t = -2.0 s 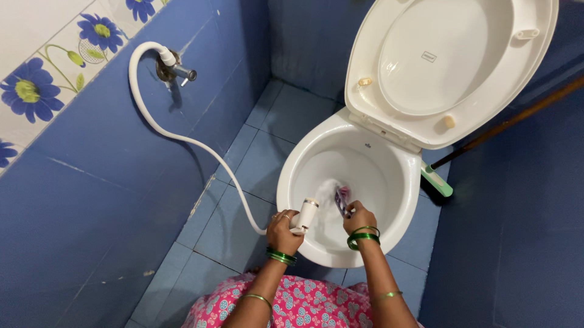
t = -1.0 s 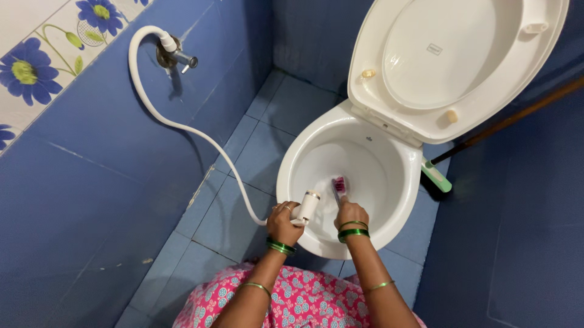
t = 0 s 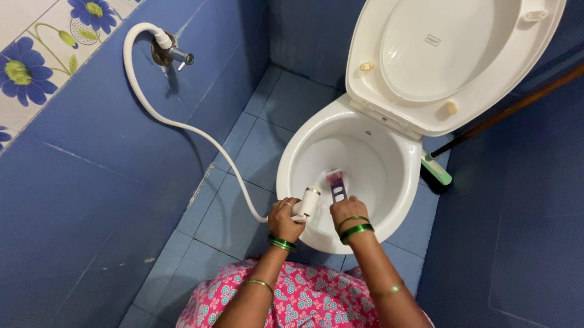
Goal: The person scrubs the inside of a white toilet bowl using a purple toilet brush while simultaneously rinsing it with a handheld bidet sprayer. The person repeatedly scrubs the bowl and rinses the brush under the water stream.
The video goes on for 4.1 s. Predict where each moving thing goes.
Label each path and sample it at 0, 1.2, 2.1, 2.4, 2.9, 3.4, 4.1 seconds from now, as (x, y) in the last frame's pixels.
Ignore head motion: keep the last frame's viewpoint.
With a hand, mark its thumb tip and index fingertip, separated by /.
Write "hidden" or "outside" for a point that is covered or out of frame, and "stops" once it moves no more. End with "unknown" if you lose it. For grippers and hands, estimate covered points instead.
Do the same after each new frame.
white bidet sprayer with hose: (308, 204) (309, 204) (311, 205) (296, 191) (265, 161) (297, 171) (294, 176)
left hand: (302, 211)/(299, 201) (304, 212)/(301, 203) (305, 213)/(300, 202) (293, 201)/(288, 191) (279, 163)/(274, 161) (308, 175)/(297, 170) (305, 180)/(296, 175)
right hand: (341, 216)/(336, 215) (355, 207)/(357, 200) (362, 195)/(359, 190) (364, 197)/(358, 191) (362, 204)/(356, 194) (358, 198)/(349, 186) (356, 202)/(345, 190)

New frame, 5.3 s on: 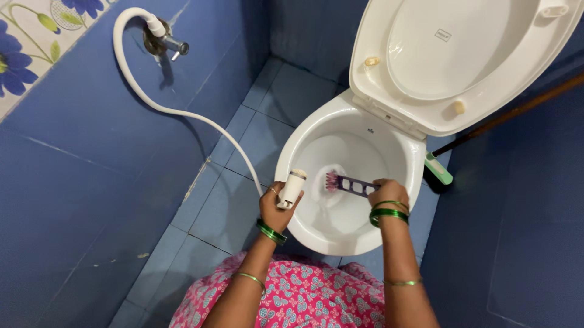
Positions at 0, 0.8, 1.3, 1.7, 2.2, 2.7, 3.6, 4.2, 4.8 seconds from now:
purple toilet brush: (352, 186) (349, 185) (351, 188) (351, 192) (350, 194) (342, 209) (335, 223) (329, 205) (344, 196)
white bidet sprayer with hose: (292, 189) (304, 188) (302, 185) (302, 184) (300, 183) (295, 178) (290, 178) (292, 177) (302, 181)
left hand: (302, 193)/(291, 189) (310, 191)/(299, 186) (310, 188)/(299, 184) (309, 187)/(298, 183) (307, 186)/(296, 183) (305, 182)/(292, 178) (299, 182)/(287, 177) (301, 181)/(288, 178) (310, 184)/(298, 180)
right hand: (378, 195)/(375, 183) (369, 201)/(364, 190) (369, 208)/(366, 192) (363, 218)/(370, 212) (362, 223)/(370, 216) (355, 242)/(367, 239) (375, 267)/(363, 260) (351, 240)/(345, 235) (349, 216)/(350, 212)

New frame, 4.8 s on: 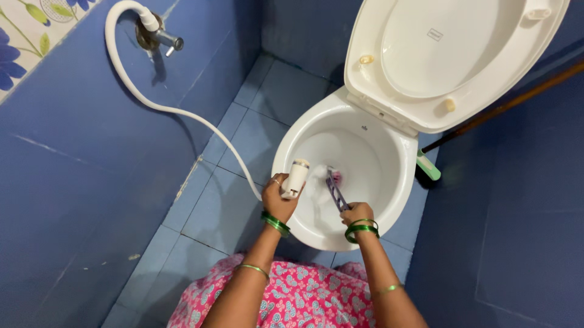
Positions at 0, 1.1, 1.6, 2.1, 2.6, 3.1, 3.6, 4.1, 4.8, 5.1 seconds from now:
purple toilet brush: (337, 193) (343, 192) (344, 193) (340, 192) (348, 187) (344, 181) (350, 180) (338, 182) (347, 183) (346, 183)
right hand: (341, 212)/(342, 209) (352, 204)/(353, 208) (352, 206)/(354, 209) (347, 198)/(346, 202) (369, 185)/(363, 184) (357, 180)/(360, 177) (369, 176)/(372, 177) (348, 183)/(358, 193) (362, 187)/(369, 193) (362, 188)/(368, 190)

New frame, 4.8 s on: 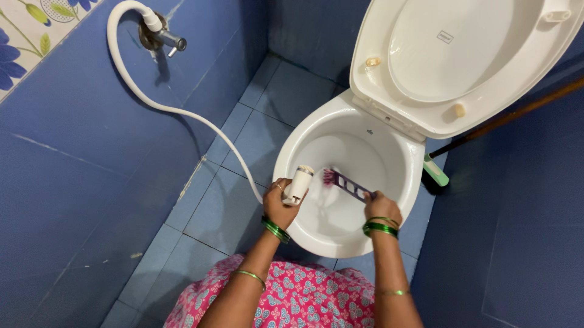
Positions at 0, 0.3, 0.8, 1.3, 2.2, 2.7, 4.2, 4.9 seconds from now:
purple toilet brush: (350, 187) (350, 187) (353, 188) (355, 187) (347, 186) (346, 190) (340, 189) (335, 185)
right hand: (366, 191)/(373, 197) (366, 192)/(372, 194) (375, 193)/(382, 198) (378, 192)/(384, 194) (359, 192)/(362, 186) (358, 201)/(355, 192) (352, 218)/(344, 209) (341, 205)/(337, 198)

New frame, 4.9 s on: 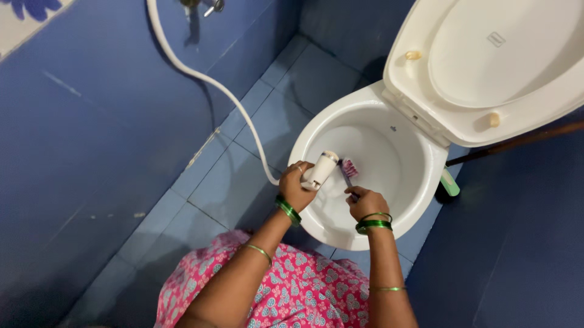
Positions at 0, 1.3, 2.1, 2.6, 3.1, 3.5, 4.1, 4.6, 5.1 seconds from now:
purple toilet brush: (349, 179) (341, 198) (359, 184) (354, 184) (347, 186) (346, 188) (352, 186) stops
right hand: (352, 200)/(348, 193) (355, 220)/(346, 211) (371, 193)/(372, 185) (362, 198)/(359, 188) (347, 216)/(335, 205) (343, 220)/(332, 212) (351, 215)/(349, 208) (358, 204)/(358, 197) (355, 199)/(357, 195)

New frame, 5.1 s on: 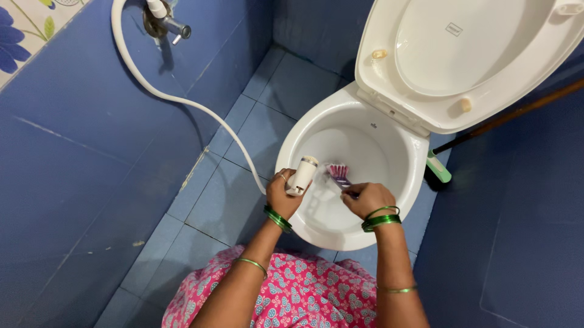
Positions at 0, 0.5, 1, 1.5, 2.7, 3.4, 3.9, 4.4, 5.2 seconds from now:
purple toilet brush: (345, 184) (350, 182) (349, 181) (343, 179) (349, 180) (341, 187) (338, 200) (336, 196) (334, 187)
right hand: (345, 199)/(347, 194) (359, 174)/(362, 181) (368, 177)/(361, 180) (353, 181)/(351, 181) (357, 187)/(356, 180) (354, 207)/(347, 190) (354, 223)/(345, 209) (350, 208)/(347, 194) (333, 221)/(322, 212)

